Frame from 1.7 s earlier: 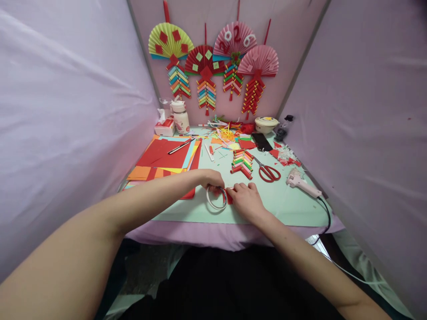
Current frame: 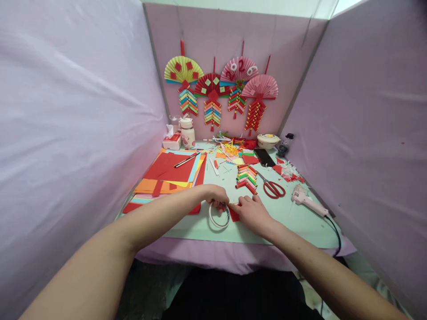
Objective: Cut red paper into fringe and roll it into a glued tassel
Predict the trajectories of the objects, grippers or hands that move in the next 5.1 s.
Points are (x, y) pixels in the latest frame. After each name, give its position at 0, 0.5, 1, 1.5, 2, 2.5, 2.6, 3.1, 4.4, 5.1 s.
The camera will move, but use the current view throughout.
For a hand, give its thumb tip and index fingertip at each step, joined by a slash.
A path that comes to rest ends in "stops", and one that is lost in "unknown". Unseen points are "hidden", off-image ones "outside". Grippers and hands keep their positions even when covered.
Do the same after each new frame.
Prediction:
white tape roll: (219, 214) (217, 216) (217, 214) (219, 214) (220, 214) (220, 214) (220, 214) (220, 214) (227, 203) (213, 182)
red-handled scissors: (270, 186) (270, 186) (270, 186) (272, 184) (257, 219) (252, 220) (252, 220) (251, 219) (253, 226) (265, 188)
left hand: (228, 209)/(224, 210) (225, 209)/(223, 211) (225, 207)/(223, 210) (228, 207)/(224, 210) (229, 207)/(226, 211) (229, 207)/(226, 211) (229, 207)/(227, 211) (229, 207)/(227, 211) (231, 189)/(232, 194) (210, 172)/(213, 174)
right hand: (239, 208)/(231, 205) (226, 160)/(225, 160) (269, 163)/(271, 164) (273, 188)/(280, 191) (259, 225)/(260, 218) (254, 225)/(256, 222) (253, 225)/(256, 223) (252, 224)/(256, 224) (257, 230)/(256, 227) (264, 190)/(266, 192)

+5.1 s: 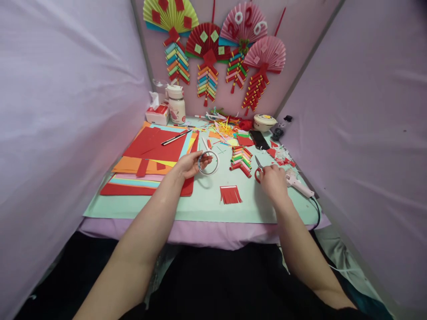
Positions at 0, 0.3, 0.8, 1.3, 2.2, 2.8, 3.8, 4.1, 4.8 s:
white tape roll: (207, 163) (208, 164) (208, 165) (185, 158) stops
fringed red paper piece: (230, 195) (223, 194) (230, 194) (230, 195) (227, 174) (225, 171) (229, 176) (227, 178) (223, 180)
left hand: (203, 152)/(207, 153) (202, 153)/(206, 155) (202, 153)/(206, 155) (179, 148)/(181, 154) (228, 166)/(227, 168) (223, 164)/(226, 166) (226, 165)/(229, 168) (226, 168)/(227, 170) (226, 171)/(227, 172)
right hand: (259, 172)/(260, 174) (225, 192)/(223, 191) (235, 184)/(232, 179) (237, 188)/(235, 187) (231, 168)/(230, 170) (236, 168)/(232, 167) (236, 168)/(234, 171) (235, 170)/(235, 167) (231, 172)/(228, 172)

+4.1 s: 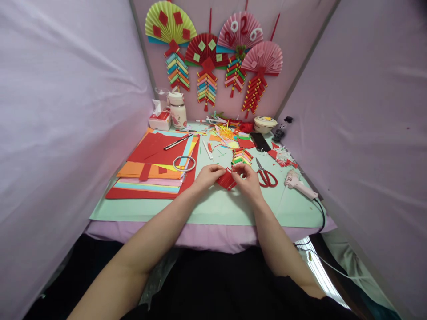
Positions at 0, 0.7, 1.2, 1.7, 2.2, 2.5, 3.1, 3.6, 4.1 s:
right hand: (234, 173)/(234, 170) (230, 175)/(227, 174) (229, 175)/(227, 175) (229, 175)/(227, 176) (230, 176)/(226, 176) (229, 176)/(226, 176) (229, 176)/(228, 177) (229, 176)/(228, 177) (232, 178)/(230, 181)

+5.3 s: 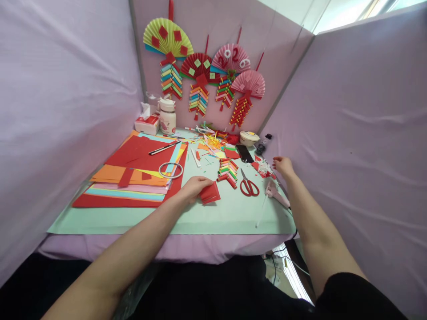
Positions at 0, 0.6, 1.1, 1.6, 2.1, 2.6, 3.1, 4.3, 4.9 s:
fringed red paper piece: (209, 193) (213, 196) (215, 195) stops
pink hot glue gun: (276, 192) (276, 192) (276, 192) (275, 191) (258, 194) (231, 201) (222, 200) (217, 200) (216, 200)
right hand: (272, 159)/(271, 159) (236, 203)/(232, 202) (266, 194)/(266, 192) (273, 196)/(277, 190) (265, 199)/(259, 203) (241, 208)/(244, 214) (238, 205)/(238, 208) (236, 204)/(241, 208) (236, 204)/(242, 209)

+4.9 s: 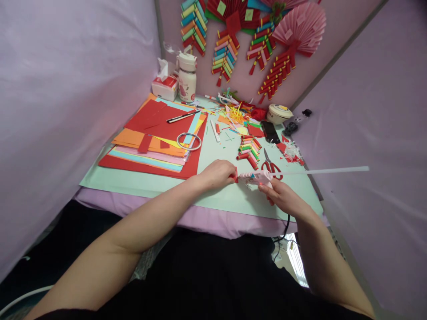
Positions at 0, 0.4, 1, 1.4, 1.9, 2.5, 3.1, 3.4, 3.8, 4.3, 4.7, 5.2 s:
fringed red paper piece: (236, 176) (235, 176) (235, 176) (235, 176) (234, 176) (233, 174) (232, 174) (231, 174) (232, 174) (232, 174) (231, 174) (227, 170)
pink hot glue gun: (259, 180) (259, 181) (259, 181) (258, 179) (276, 172) (270, 173) (279, 169) (263, 169) (252, 167) (260, 167) (301, 167) (298, 178)
left hand: (235, 179)/(235, 181) (235, 179)/(235, 181) (234, 179)/(234, 181) (235, 180)/(234, 181) (234, 179)/(236, 175) (233, 180)/(238, 162) (233, 179)/(239, 159) stops
right hand: (259, 185)/(263, 191) (258, 187)/(264, 194) (258, 187)/(263, 194) (259, 185)/(260, 188) (272, 178)/(275, 189) (270, 174)/(266, 185) (278, 170)/(268, 177) (262, 173)/(263, 183) (253, 174)/(256, 180) (258, 172)/(263, 181) (297, 179)/(297, 176) (299, 186)/(300, 178)

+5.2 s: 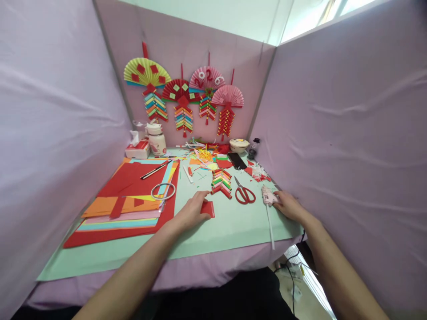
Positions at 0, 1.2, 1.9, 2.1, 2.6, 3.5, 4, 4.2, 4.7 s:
thin red paper strip: hidden hidden hidden hidden (198, 169) (198, 168) (200, 169) (201, 159) (203, 158)
left hand: (209, 216)/(211, 194) (203, 202)/(205, 192) (198, 199)/(203, 193) (193, 197)/(197, 193) stops
right hand: (275, 203)/(273, 195) (249, 161)/(251, 163) unknown

